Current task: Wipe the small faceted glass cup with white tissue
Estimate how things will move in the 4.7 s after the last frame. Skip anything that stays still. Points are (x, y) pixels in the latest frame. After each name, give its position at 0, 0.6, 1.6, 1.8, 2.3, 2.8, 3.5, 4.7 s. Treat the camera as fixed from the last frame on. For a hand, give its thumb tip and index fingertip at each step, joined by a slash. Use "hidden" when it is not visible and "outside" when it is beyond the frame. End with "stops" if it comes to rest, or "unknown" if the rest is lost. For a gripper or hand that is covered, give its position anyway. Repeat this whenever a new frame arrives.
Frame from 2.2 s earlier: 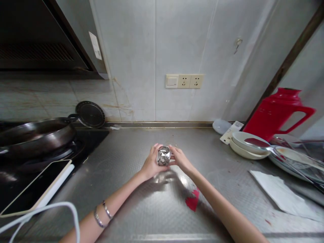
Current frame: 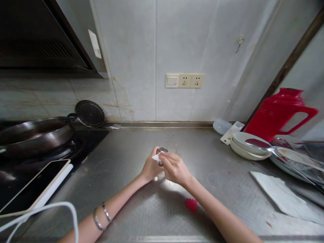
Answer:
small folded white tissue: (156, 158) (162, 149) (156, 161) (161, 151) (156, 162) (166, 146) (162, 151) (160, 142)
right hand: (165, 163)/(156, 160) (170, 155)/(163, 150) (167, 163)/(156, 160) (170, 157)/(161, 153) (165, 162)/(157, 162) (175, 149)/(169, 146) (170, 156)/(163, 153) (162, 164)/(162, 143)

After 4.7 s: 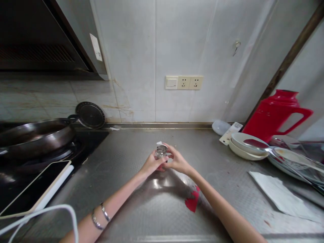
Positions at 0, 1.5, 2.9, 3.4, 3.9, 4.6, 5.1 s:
small faceted glass cup: (161, 153) (165, 159) (163, 157) (164, 157) (165, 158) (160, 154) (159, 153)
small folded white tissue: (160, 143) (167, 147) (163, 160) (164, 149) (166, 147) (169, 146) (165, 155)
left hand: (168, 158)/(164, 150) (172, 171)/(164, 151) (170, 167)/(161, 151) (172, 167)/(163, 153) (171, 169)/(163, 154) (169, 159)/(164, 155) (168, 160)/(162, 154)
right hand: (162, 165)/(162, 144) (170, 149)/(166, 151) (170, 160)/(161, 158) (170, 154)/(163, 151) (170, 150)/(164, 148) (172, 152)/(165, 149) (171, 158)/(163, 154)

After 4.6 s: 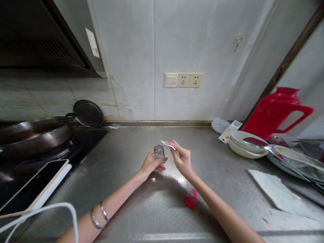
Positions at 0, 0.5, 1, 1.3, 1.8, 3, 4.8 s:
small folded white tissue: (168, 144) (163, 153) (157, 158) (167, 144) (158, 142) (170, 141) (163, 152)
left hand: (168, 158)/(163, 153) (167, 158)/(161, 153) (163, 164)/(159, 153) (167, 159)/(158, 151) (169, 162)/(160, 147) (169, 168)/(161, 148) (168, 165)/(162, 154)
right hand: (170, 151)/(164, 147) (170, 156)/(161, 152) (165, 161)/(155, 156) (171, 148)/(166, 146) (161, 157)/(160, 143) (173, 142)/(171, 148) (167, 154)/(160, 151)

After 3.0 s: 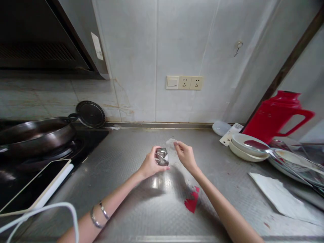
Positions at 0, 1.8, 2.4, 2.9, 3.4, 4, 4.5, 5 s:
small faceted glass cup: (162, 157) (163, 159) (161, 157) (161, 157) (162, 157) (161, 158) (158, 157) (154, 153)
small folded white tissue: (171, 143) (165, 153) (170, 144) (170, 147) (167, 147) (165, 148) (160, 149) (156, 159)
left hand: (170, 170)/(162, 149) (169, 167)/(163, 156) (170, 167)/(161, 148) (170, 167)/(161, 148) (171, 169)/(161, 148) (171, 170)/(161, 150) (157, 156)/(164, 155) (149, 144)/(158, 151)
right hand: (174, 143)/(172, 149) (168, 155)/(161, 152) (173, 143)/(174, 138) (174, 144)/(172, 142) (167, 150)/(164, 149) (167, 152)/(162, 149) (165, 157)/(158, 150) (164, 165)/(155, 159)

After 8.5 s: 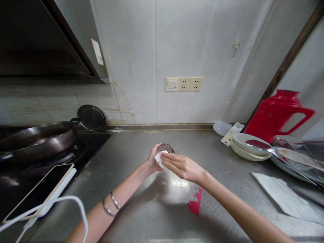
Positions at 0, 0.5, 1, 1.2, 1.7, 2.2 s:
small faceted glass cup: (166, 153) (161, 153) (162, 157) (159, 153) (159, 154) (163, 165)
small folded white tissue: (160, 159) (175, 155) (164, 146) (167, 147) (166, 152) (162, 155)
left hand: (160, 143)/(168, 153) (161, 141)/(170, 157) (162, 144)/(173, 161) (157, 142)/(169, 155) (150, 146)/(162, 152) (161, 153)/(171, 169)
right hand: (169, 168)/(161, 165) (185, 163)/(175, 160) (169, 148)/(162, 146) (173, 152)/(166, 148) (170, 160)/(163, 155) (168, 159)/(160, 157)

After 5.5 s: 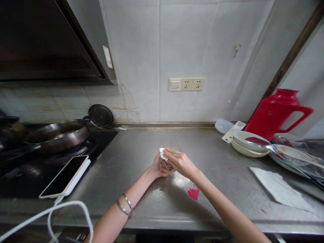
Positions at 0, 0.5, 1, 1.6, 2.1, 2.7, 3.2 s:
small faceted glass cup: (167, 163) (165, 157) (163, 155) (163, 152) (167, 152) (170, 154) (168, 152)
small folded white tissue: (163, 154) (166, 158) (166, 159) (178, 143) (170, 145) stops
left hand: (166, 151)/(169, 162) (163, 147)/(171, 160) (160, 146)/(167, 155) (166, 148)/(165, 144) (171, 160)/(163, 143) (175, 164)/(167, 142) (173, 160)/(161, 140)
right hand: (168, 160)/(162, 159) (172, 160)/(165, 160) (173, 164)/(165, 163) (181, 142)/(180, 143) (173, 146)/(172, 148) (173, 146)/(167, 144) (173, 147)/(167, 144)

